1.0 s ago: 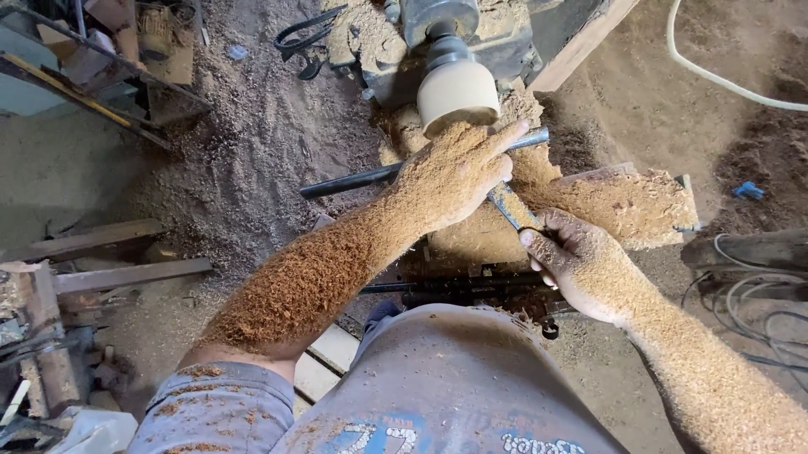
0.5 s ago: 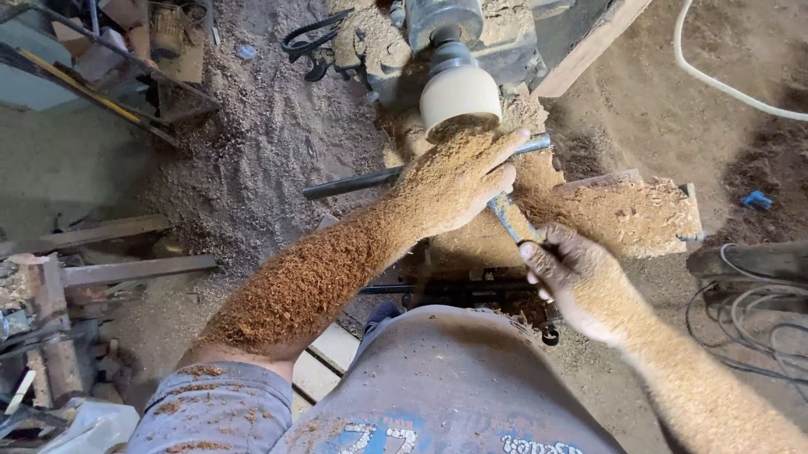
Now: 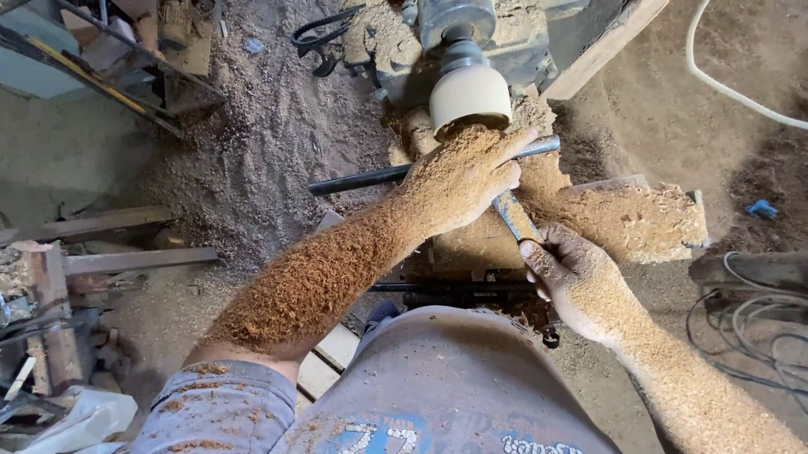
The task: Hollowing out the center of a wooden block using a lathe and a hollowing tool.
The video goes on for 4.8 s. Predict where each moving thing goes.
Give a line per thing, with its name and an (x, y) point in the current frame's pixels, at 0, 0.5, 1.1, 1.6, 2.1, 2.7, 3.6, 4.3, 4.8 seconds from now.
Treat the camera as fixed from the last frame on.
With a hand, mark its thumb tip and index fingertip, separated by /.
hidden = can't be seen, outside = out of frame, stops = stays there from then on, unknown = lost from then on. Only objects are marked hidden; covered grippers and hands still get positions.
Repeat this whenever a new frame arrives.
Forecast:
left hand: (513, 186)/(505, 179) (519, 180)/(517, 167) (514, 184)/(517, 165) (507, 186)/(515, 165) (507, 184)/(522, 163) (502, 184)/(524, 163) (490, 182)/(524, 166) (503, 188)/(518, 172) (499, 178)/(518, 175)
right hand: (531, 247)/(524, 267) (538, 242)/(530, 258) (533, 246)/(523, 259) (518, 246)/(518, 269) (533, 239)/(527, 258) (540, 235)/(533, 251) (519, 243)/(512, 266) (531, 241)/(523, 255) (535, 241)/(539, 253)

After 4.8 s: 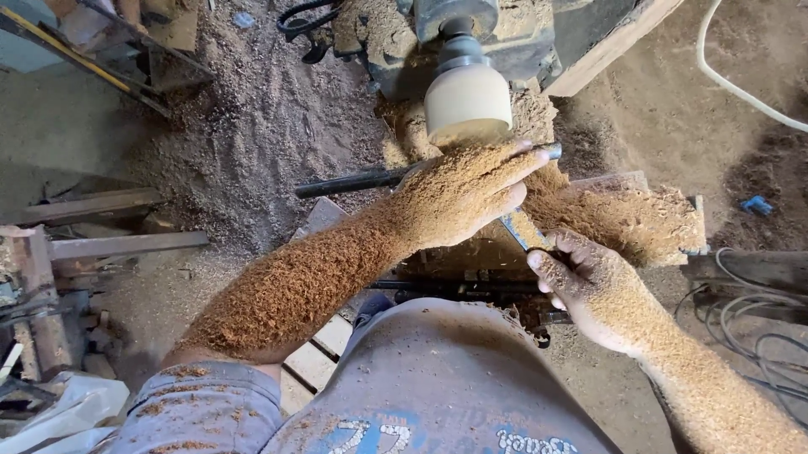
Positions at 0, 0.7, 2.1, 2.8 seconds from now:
flat steel hollowing tool: (520, 228) (527, 226) (511, 245) (478, 329)
left hand: (497, 190)/(517, 188) (498, 200)/(530, 188) (487, 211)/(517, 201) (467, 298)/(468, 296)
right hand: (532, 258)/(535, 270) (541, 256)/(553, 279) (524, 288)/(525, 309) (495, 365)/(493, 379)

